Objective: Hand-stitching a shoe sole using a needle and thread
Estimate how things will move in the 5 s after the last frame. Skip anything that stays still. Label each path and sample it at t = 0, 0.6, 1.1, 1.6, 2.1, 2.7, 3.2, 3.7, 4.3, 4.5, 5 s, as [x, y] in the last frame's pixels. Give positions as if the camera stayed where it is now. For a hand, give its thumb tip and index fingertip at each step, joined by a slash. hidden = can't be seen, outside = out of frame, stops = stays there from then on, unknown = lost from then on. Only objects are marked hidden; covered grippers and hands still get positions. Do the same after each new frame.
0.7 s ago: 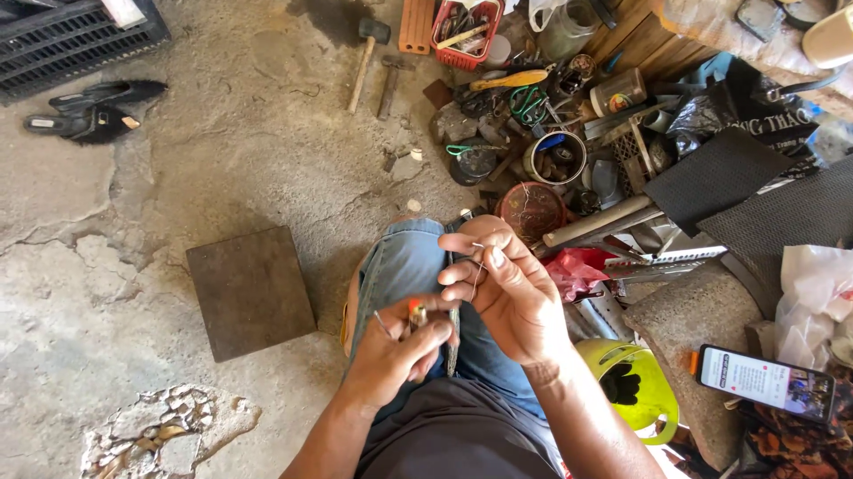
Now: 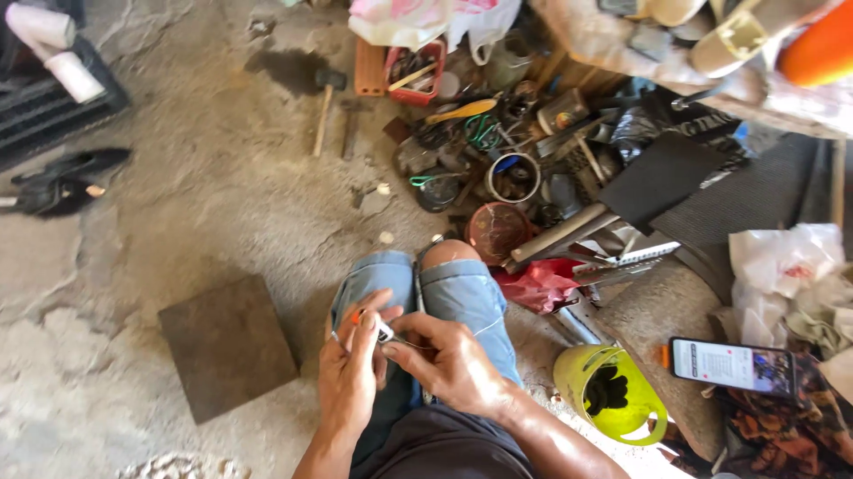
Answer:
black stitched shoe sole: [421, 303] [421, 303] [421, 303] [421, 303] [421, 303] [421, 303] [421, 303] [421, 303] [488, 328] [504, 330] [492, 320]
stitching awl: [356, 353] [352, 346] [350, 342] [350, 340] [347, 354] [342, 377] [348, 352] [353, 331] [434, 326] [461, 329] [488, 329]
small lighter with red top: [373, 323] [755, 111] [794, 96] [748, 84] [748, 84] hidden hidden hidden hidden hidden hidden
white thread: [411, 345] [640, 239] [688, 225] [654, 216] [566, 259] [445, 318] [430, 357] [491, 348] hidden hidden hidden
left hand: [369, 314]/[388, 295] [384, 337]/[391, 328] [381, 334]/[389, 328] [379, 331]/[390, 326] [448, 321]/[464, 288] [383, 361]/[399, 360] [399, 344]/[413, 345] [366, 346]/[366, 323] [416, 355]/[430, 326] [440, 355]/[455, 332] [464, 352]/[483, 329]
right hand: [388, 351]/[390, 340] [747, 125]/[736, 155] [813, 105]/[776, 124] [795, 90]/[747, 123] [469, 260]/[447, 276] [501, 283]/[502, 264] [457, 373]/[463, 392] [402, 417]/[435, 333] [543, 361]/[526, 337] [555, 367]/[541, 334] [528, 353]/[516, 341]

